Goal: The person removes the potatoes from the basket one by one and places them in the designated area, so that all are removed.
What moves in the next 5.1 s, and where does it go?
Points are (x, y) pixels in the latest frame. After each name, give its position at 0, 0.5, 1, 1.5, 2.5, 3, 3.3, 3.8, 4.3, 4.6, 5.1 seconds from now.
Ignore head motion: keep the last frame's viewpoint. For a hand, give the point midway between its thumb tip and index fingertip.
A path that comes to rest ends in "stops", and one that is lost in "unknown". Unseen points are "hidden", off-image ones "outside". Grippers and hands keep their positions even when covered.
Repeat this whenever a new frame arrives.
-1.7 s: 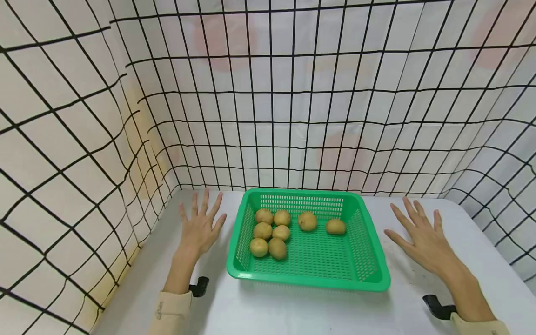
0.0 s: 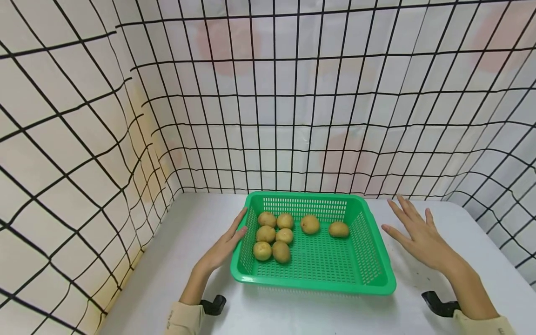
right hand: (390, 212) (386, 200) (371, 186) (342, 184) (333, 217) (335, 225) (338, 228) (340, 230) stops

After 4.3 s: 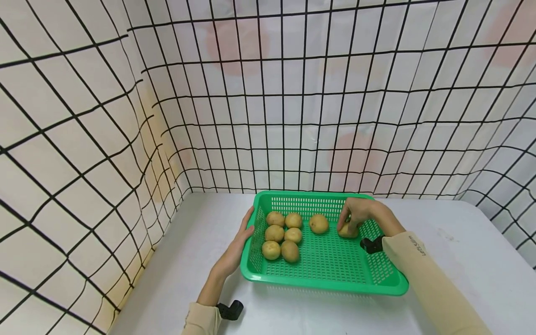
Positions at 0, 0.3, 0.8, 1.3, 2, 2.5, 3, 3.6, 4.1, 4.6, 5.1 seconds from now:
small oval brown potato: (348, 231) (348, 231) (347, 233) (343, 228) (347, 205) (379, 203) (410, 210) (433, 230) (435, 240) (432, 239) (429, 239)
right hand: (348, 231) (347, 232) (347, 233) (342, 227) (348, 204) (378, 199) (412, 204) (432, 223) (432, 231) (428, 230) (431, 227)

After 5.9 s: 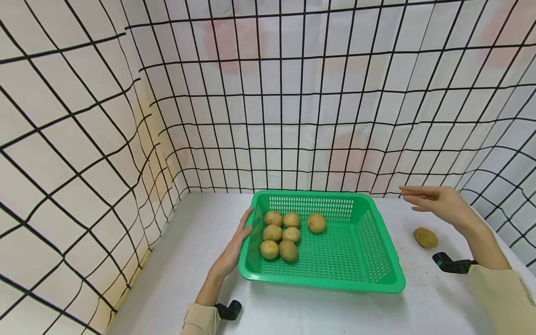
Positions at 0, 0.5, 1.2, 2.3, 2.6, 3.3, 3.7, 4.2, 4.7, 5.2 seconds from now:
right hand: (406, 194) (383, 181) (347, 179) (324, 203) (322, 209) (321, 214) (318, 220) (314, 224) stops

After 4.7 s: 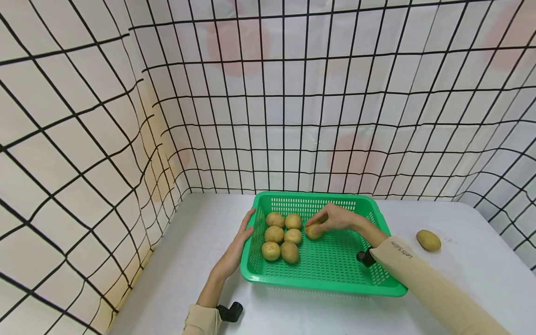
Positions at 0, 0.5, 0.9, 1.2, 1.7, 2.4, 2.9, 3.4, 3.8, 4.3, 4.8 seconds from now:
large oblong yellow potato: (314, 230) (314, 228) (314, 224) (315, 221) (318, 213) (350, 203) (380, 205) (420, 213) (448, 228) (458, 239) (457, 248)
right hand: (312, 229) (313, 227) (314, 222) (314, 218) (319, 211) (351, 200) (381, 201) (423, 209) (447, 222) (456, 234) (456, 241)

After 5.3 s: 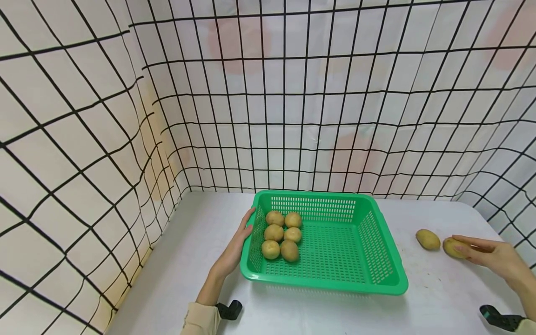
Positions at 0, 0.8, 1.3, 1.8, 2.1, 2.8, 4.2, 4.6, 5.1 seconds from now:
right hand: (456, 240) (458, 240) (461, 235) (445, 223) (422, 214) (382, 193) (318, 199) (310, 205) (305, 210)

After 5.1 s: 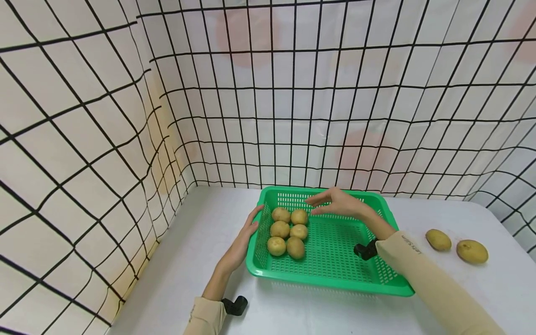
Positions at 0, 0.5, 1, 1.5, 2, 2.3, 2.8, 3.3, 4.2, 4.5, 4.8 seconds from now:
small round yellow potato: (299, 217) (299, 217) (299, 217) (298, 218) (298, 218) (298, 218) (298, 220) (297, 221) (300, 217) (301, 211) (303, 205)
right hand: (312, 207) (309, 212) (307, 215) (303, 217) (302, 217) (301, 217) (300, 219) (300, 220) (302, 214) (304, 208) (306, 203)

